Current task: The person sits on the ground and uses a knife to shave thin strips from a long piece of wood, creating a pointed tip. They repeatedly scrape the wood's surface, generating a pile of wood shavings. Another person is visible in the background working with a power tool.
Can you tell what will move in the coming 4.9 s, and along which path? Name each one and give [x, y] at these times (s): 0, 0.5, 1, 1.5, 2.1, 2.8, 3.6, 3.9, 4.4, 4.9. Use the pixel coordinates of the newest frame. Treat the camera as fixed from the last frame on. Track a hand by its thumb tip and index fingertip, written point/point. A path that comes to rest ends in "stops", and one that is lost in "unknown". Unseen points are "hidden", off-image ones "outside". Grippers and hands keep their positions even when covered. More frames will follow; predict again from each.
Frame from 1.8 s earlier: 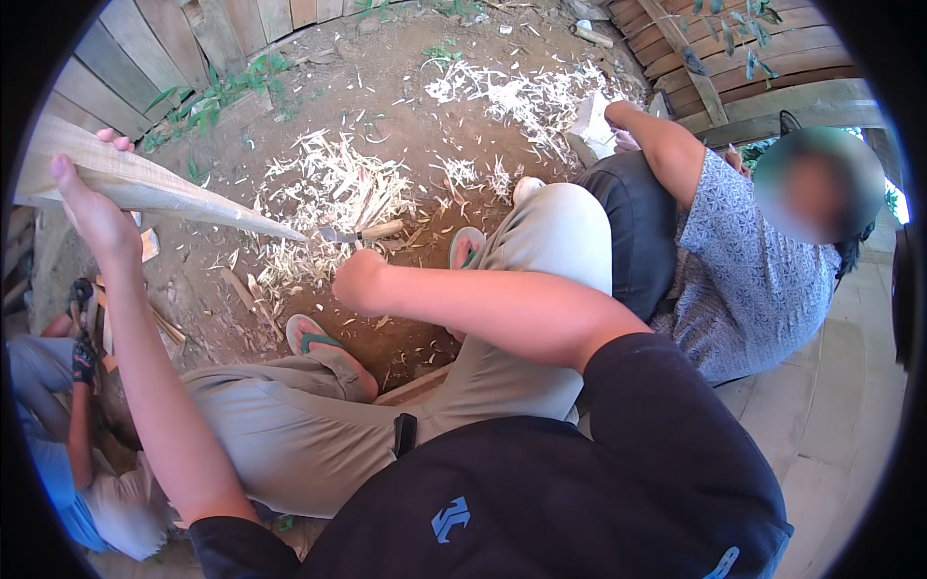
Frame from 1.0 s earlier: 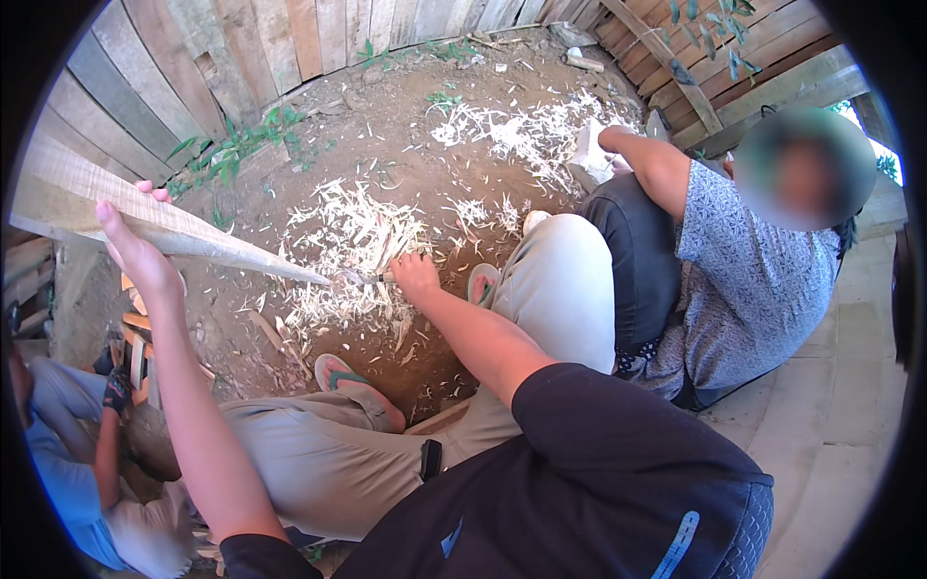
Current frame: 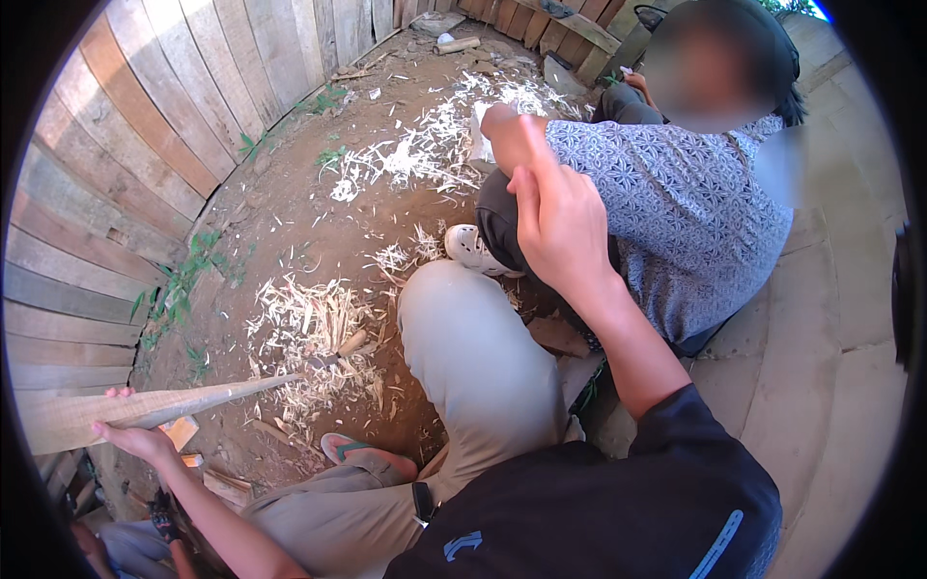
long tapered wooden plank: [145, 408] [131, 411] [143, 409] [138, 405] [147, 407] [153, 421] [99, 410] [98, 405] [133, 409] [129, 432]
curved knife with wooden handle: [336, 356] [336, 356] [336, 356] [336, 356] [333, 359] [318, 336] [268, 376] [265, 374] [261, 361] [260, 401]
left hand: [94, 425]/[109, 389] [88, 424]/[102, 393] [96, 423]/[109, 388] [98, 418]/[111, 384] [96, 418]/[97, 386] [104, 416]/[117, 383] [104, 399]/[94, 400] [104, 397]/[96, 405] [104, 390]/[107, 393] [91, 438]/[98, 419]
right hand: [517, 186]/[522, 149] [409, 124]/[381, 90] unknown

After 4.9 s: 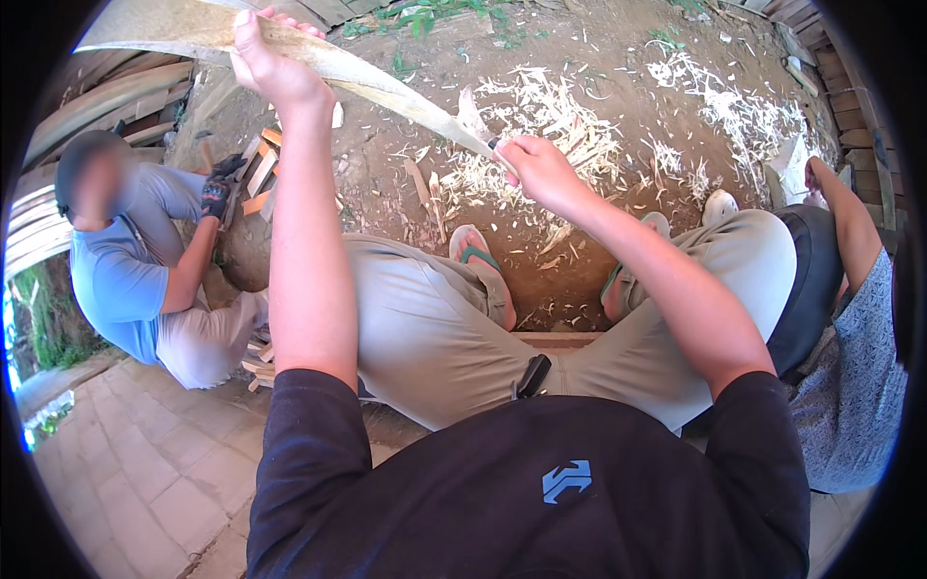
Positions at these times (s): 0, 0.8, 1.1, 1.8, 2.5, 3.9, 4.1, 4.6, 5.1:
curved knife with wooden handle: [491, 142] [482, 148] [535, 109] [514, 115] [487, 145] [489, 135] [497, 133] [489, 148] [477, 167]
right hand: [501, 142]/[501, 165] [491, 154]/[485, 177] [521, 123]/[517, 140] [494, 139]/[494, 156] [490, 154]/[487, 167] [494, 157]/[498, 156] [498, 154]/[502, 144] [495, 181]/[500, 182] [491, 180]/[494, 173]

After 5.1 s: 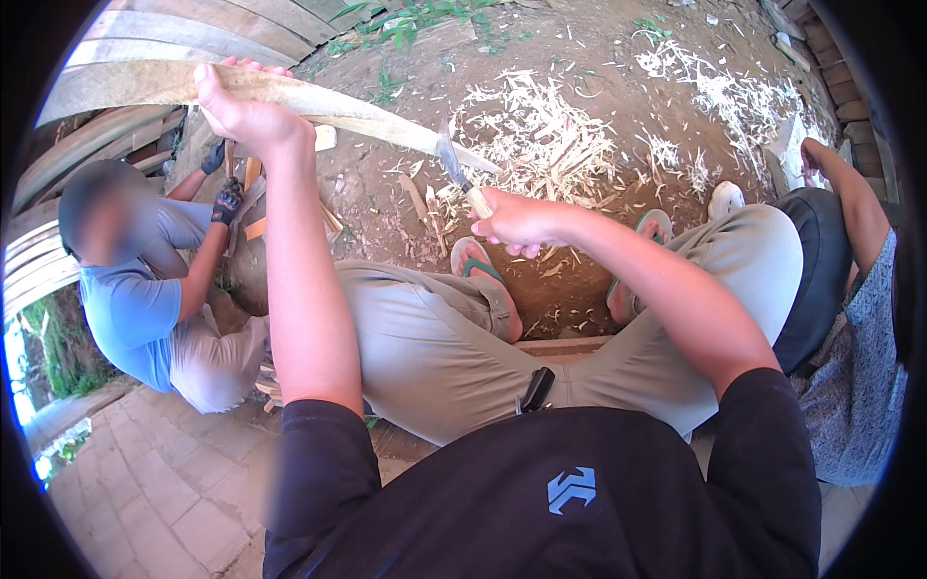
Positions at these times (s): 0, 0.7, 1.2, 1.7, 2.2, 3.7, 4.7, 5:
long tapered wooden plank: [261, 88] [264, 81] [292, 95] [284, 100] [270, 102] [316, 72] [298, 91] [316, 81]
curved knife with wooden handle: [465, 184] [467, 172] [469, 170] [468, 165] [462, 166] [479, 172] [466, 173] [475, 176]
left hand: [202, 71]/[232, 64] [204, 65]/[233, 58] [212, 71]/[243, 60] [205, 82]/[235, 69] [193, 88]/[223, 70] [226, 40]/[247, 30] [208, 68]/[244, 44] [223, 55]/[262, 29]
right hand: [483, 194]/[486, 186] [485, 210]/[489, 213] [487, 219]/[485, 209] [465, 181]/[481, 194] [468, 173]/[480, 198] [482, 182]/[508, 213] [477, 181]/[498, 210] [474, 188]/[493, 219]

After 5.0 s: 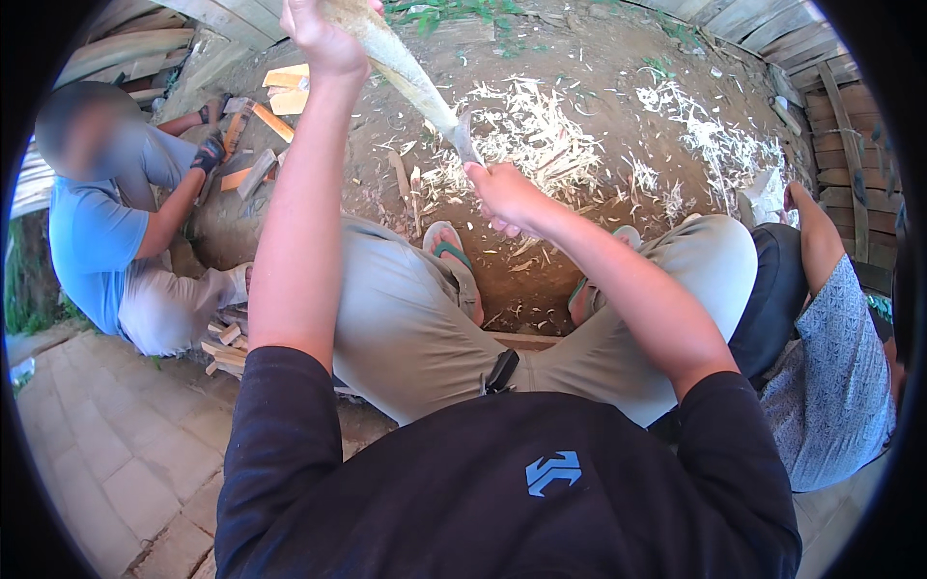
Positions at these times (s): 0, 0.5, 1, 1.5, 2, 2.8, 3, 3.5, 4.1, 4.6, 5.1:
long tapered wooden plank: [364, 29] [335, 24] [352, 26] [321, 36] [388, 50] [418, 64] [421, 61] [413, 60] [368, 45] [360, 27] [362, 27]
curved knife with wooden handle: [471, 158] [465, 156] [474, 150] [490, 137] [532, 110] [496, 96] [504, 94] [541, 121] [468, 138] stops
left hand: outside [263, 0]/outside outside outside outside outside outside outside outside outside outside
right hand: [468, 169]/[479, 201] [468, 163]/[485, 196] [483, 144]/[487, 173] [496, 148]/[507, 166] [546, 113]/[555, 98] [512, 72]/[519, 63] [508, 73]/[521, 59] [549, 122]/[566, 130] [476, 160]/[487, 146] stops

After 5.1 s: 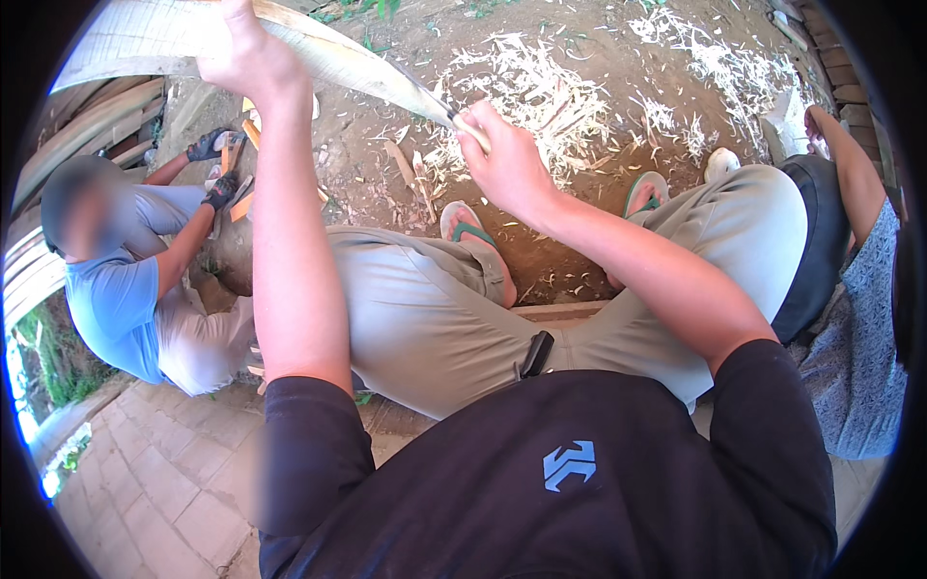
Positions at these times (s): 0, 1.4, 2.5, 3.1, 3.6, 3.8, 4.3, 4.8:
long tapered wooden plank: [290, 41] [314, 30] [344, 56] [358, 60] [338, 48] [319, 41] [276, 37] [269, 35]
curved knife with wooden handle: [450, 114] [459, 110] [470, 106] [487, 94] [478, 104] [481, 109] [471, 104] [472, 102]
left hand: outside outside outside outside outside outside [235, 19]/[215, 19] [219, 24]/[198, 22]
right hand: [463, 133]/[467, 124] [473, 133]/[475, 118] [484, 113]/[487, 108] [503, 101]/[510, 90] [488, 124]/[506, 121] [487, 131]/[505, 125] [481, 120]/[490, 125] [485, 109]/[493, 107]

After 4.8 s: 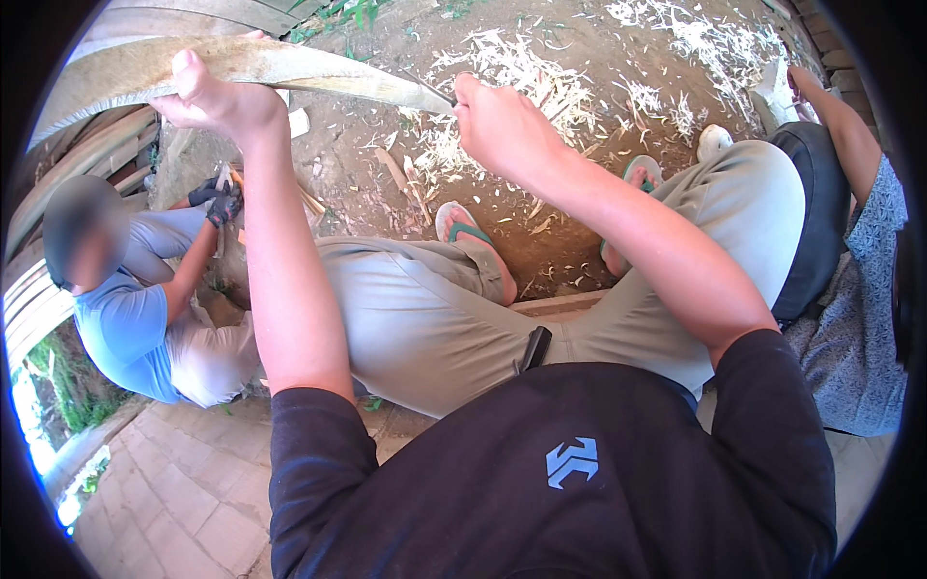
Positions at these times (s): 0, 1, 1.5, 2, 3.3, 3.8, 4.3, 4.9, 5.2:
long tapered wooden plank: [243, 61] [294, 53] [287, 43] [288, 44] [246, 48] [251, 44] [255, 32] [238, 48] [235, 53]
curved knife with wooden handle: [450, 103] [445, 104] [460, 105] [446, 96] [437, 97] [443, 96] [446, 89] [466, 76] [437, 100]
left hand: [193, 58]/[176, 55] [208, 13]/[177, 31] [216, 7]/[163, 76] [221, 3]/[165, 80] [187, 40]/[186, 28] [194, 34]/[179, 40] [208, 13]/[221, 23] [177, 49]/[217, 12] [173, 47]/[190, 30]
right hand: [463, 108]/[472, 106] [455, 115]/[462, 115] [475, 122]/[475, 116] [462, 108]/[466, 106] [451, 110]/[455, 110] [454, 115]/[457, 114] [461, 93]/[466, 96] [470, 86]/[476, 91] [449, 104]/[456, 112]

